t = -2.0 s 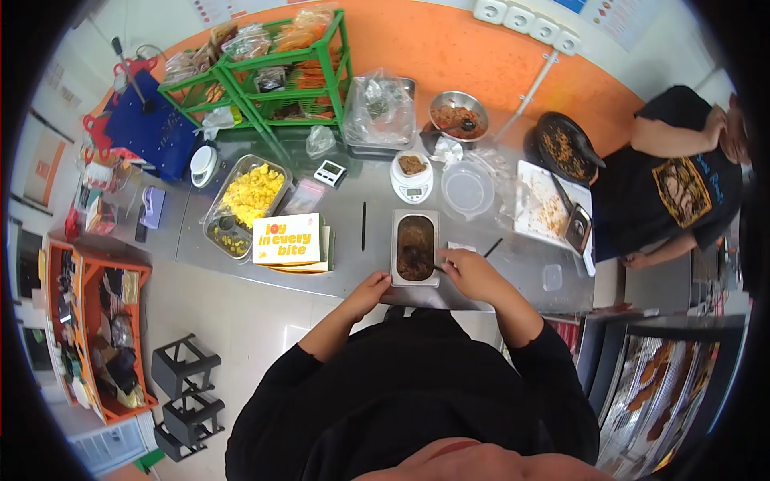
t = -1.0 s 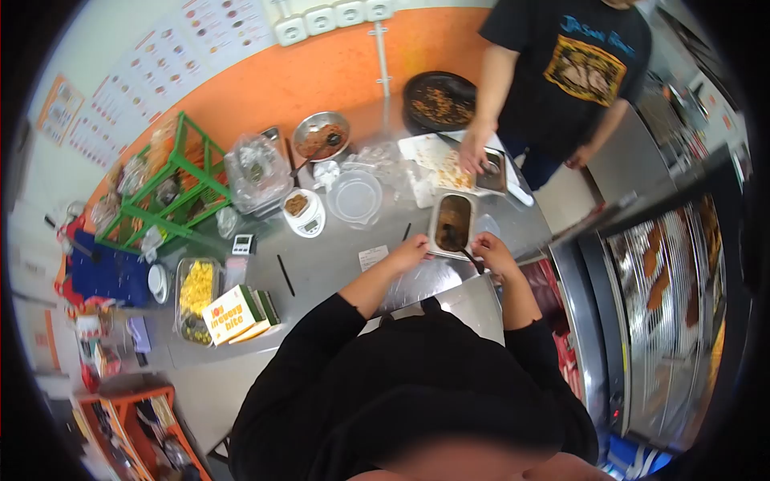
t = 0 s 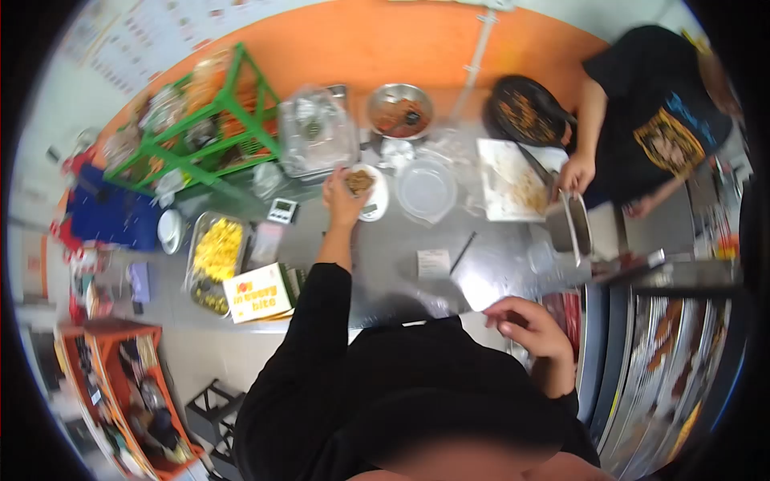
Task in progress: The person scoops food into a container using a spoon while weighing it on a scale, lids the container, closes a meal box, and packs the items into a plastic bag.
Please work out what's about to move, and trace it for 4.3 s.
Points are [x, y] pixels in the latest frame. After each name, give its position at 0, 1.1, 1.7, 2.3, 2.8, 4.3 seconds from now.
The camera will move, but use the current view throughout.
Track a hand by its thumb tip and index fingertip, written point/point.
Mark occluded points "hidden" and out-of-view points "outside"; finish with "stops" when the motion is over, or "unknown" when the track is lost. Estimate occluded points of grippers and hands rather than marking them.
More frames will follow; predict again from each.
small clear container of brown food: [359, 182] [434, 289] [357, 434] outside [191, 463] [153, 287]
small clear plastic lid: [541, 256] [541, 256] [503, 244] outside [188, 464] [152, 287]
left hand: [371, 194]/[339, 167] [457, 311]/[421, 267] [384, 452]/[327, 426] outside [181, 473]/[174, 451] [133, 319]/[146, 314]
right hand: [499, 327]/[486, 308] [524, 263]/[540, 242] [490, 264]/[499, 229] outside [206, 471]/[181, 470] [148, 298]/[141, 282]

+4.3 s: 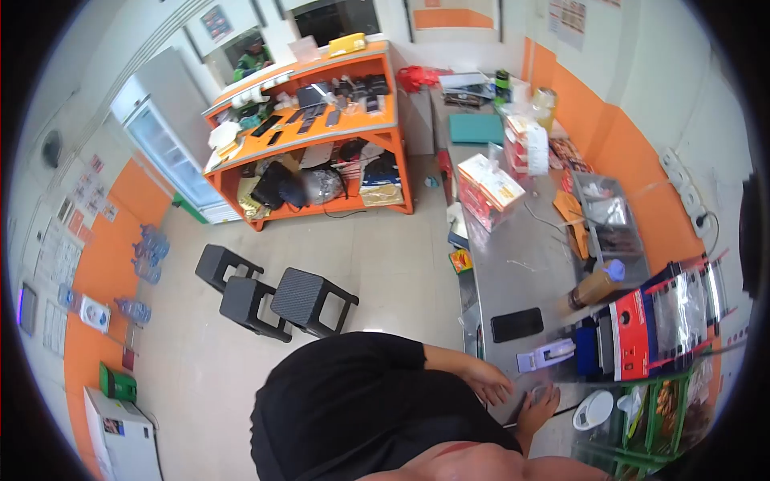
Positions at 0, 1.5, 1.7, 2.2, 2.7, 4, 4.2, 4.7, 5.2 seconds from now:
left hand: [512, 383]/[511, 393] [533, 341]/[521, 371] [529, 342]/[520, 368] [544, 480]/[574, 480] unknown
right hand: [530, 393]/[554, 383] [522, 365]/[517, 365] [518, 369]/[516, 371] [554, 464]/[555, 473] unknown

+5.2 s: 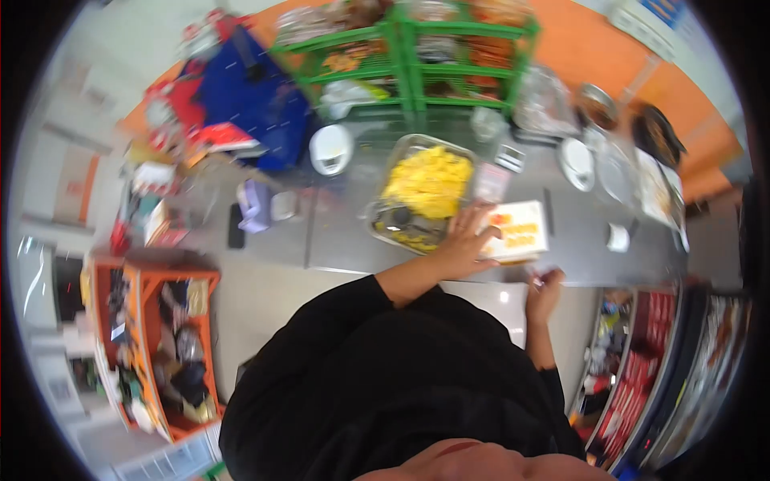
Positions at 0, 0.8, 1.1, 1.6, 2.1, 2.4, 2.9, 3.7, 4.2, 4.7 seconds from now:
printed meal box: [513, 230] [504, 229] [504, 229] [504, 229] [504, 229] [508, 230] [578, 237] stops
printed meal box: [506, 252] [506, 252] [506, 252] [506, 252] [506, 252] [506, 252] [506, 252] [506, 237] stops
left hand: [493, 260]/[495, 237] [246, 278]/[237, 267] [242, 243]/[244, 234] [243, 240]/[247, 231] [278, 246]/[276, 234] [459, 270]/[472, 222] [568, 260]/[592, 215] [499, 263]/[499, 247] [498, 260]/[499, 247] [497, 258]/[504, 233]
right hand: [533, 271]/[545, 272] [254, 228]/[261, 222] [250, 218]/[257, 217] [261, 229]/[261, 230] [313, 256]/[315, 244] [467, 319]/[480, 315] [545, 344]/[555, 342] [521, 273]/[530, 269] [509, 257]/[521, 268] [506, 258]/[520, 267]

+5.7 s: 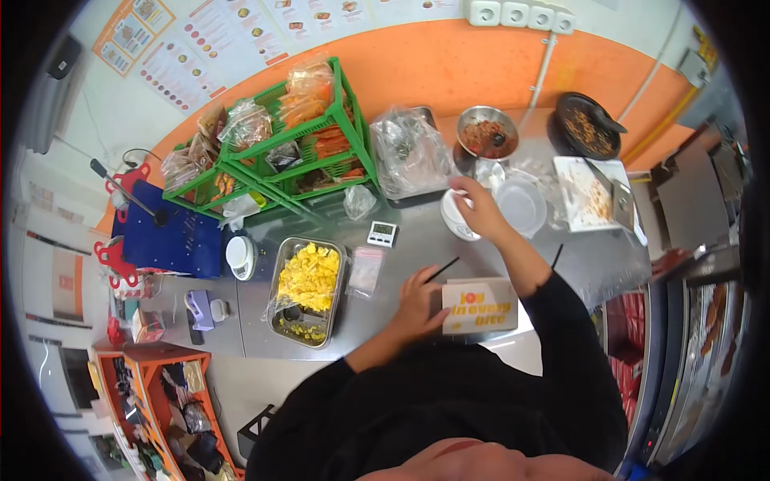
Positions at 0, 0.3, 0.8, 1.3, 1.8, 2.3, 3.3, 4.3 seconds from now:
clear packet of green leaves: hidden hidden hidden [407, 172] [367, 291] [378, 317] [469, 302] [469, 302]
clear packet of green leaves: hidden hidden hidden [411, 176] [402, 264] [384, 313] [472, 300] [472, 300]
left hand: [448, 308]/[439, 283] [361, 360]/[346, 346] [370, 393]/[361, 386] [369, 315]/[363, 296] [356, 295]/[356, 300] [368, 321]/[368, 308] [453, 304]/[439, 288] [434, 299]/[443, 299]
right hand: [455, 196]/[453, 181] [400, 159]/[398, 141] [405, 155]/[400, 138] [399, 200]/[398, 205] [411, 270]/[391, 242] [383, 251]/[365, 249] [553, 280]/[557, 278] [540, 278]/[543, 257]

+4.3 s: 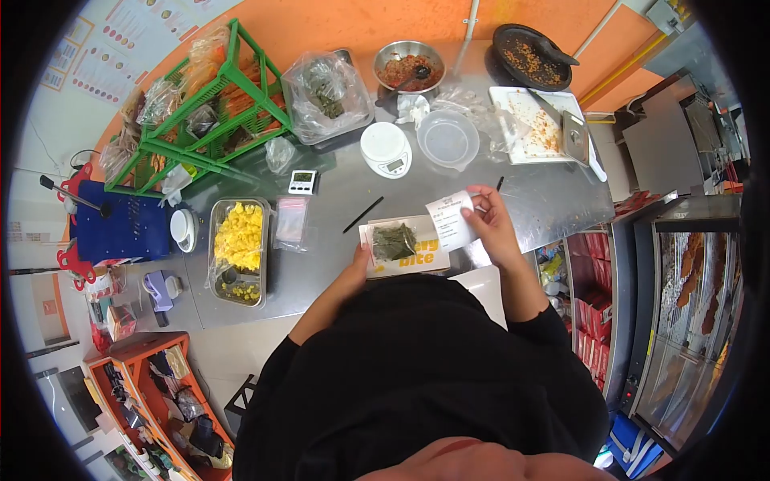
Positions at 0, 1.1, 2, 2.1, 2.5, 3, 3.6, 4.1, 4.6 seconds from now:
printed meal box: [408, 245] [409, 239] [194, 372] [179, 367] [141, 328] [141, 319] [124, 324] [129, 321] [130, 321]
clear packet of green leaves: [392, 243] [393, 238] [185, 379] [172, 373] [136, 332] [135, 322] [118, 327] [124, 324] [126, 326]
clear packet of green leaves: [396, 240] [395, 234] [184, 376] [171, 371] [135, 331] [135, 321] hidden hidden hidden
white paper receipt: [454, 220] [437, 236] [200, 356] [184, 352] [146, 318] [147, 311] [129, 317] stops
left hand: [359, 243]/[373, 243] [378, 248]/[368, 231] [181, 393]/[198, 383] [168, 386]/[184, 376] [130, 342]/[142, 336] [132, 328]/[135, 326] [126, 333]/[121, 323] [134, 331]/[128, 321] [134, 330]/[129, 321]
right hand: [464, 212]/[467, 189] [432, 233]/[421, 229] [180, 365]/[188, 363] [165, 361]/[173, 358] [132, 321]/[141, 319] [135, 311]/[138, 296] [129, 316]/[130, 302] [153, 304]/[159, 303] [159, 311]/[163, 309]

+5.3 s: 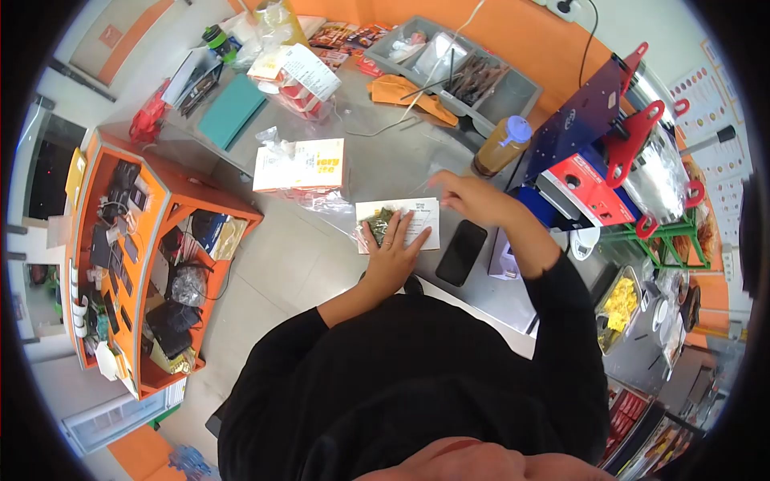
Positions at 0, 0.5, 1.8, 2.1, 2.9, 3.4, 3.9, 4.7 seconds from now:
small clear container of brown food: hidden hidden [498, 240] [414, 222] [422, 221] stops
small clear plastic lid: hidden hidden [501, 238] [414, 219] [424, 219] stops
clear plastic bag: hidden hidden hidden hidden [268, 40] [236, 36] [106, 109] [277, 244]
left hand: [414, 254]/[428, 230] [415, 254]/[427, 229] [362, 244]/[349, 222] [243, 220]/[215, 212] [256, 48]/[265, 37] outside [100, 76]/[109, 89] [233, 249]/[240, 241]
right hand: [446, 205]/[435, 184] [417, 205]/[405, 186] [490, 257]/[507, 215] [413, 247]/[424, 192] [479, 374]/[498, 369] [389, 349]/[406, 337] [199, 127]/[236, 77] [309, 244]/[310, 248]

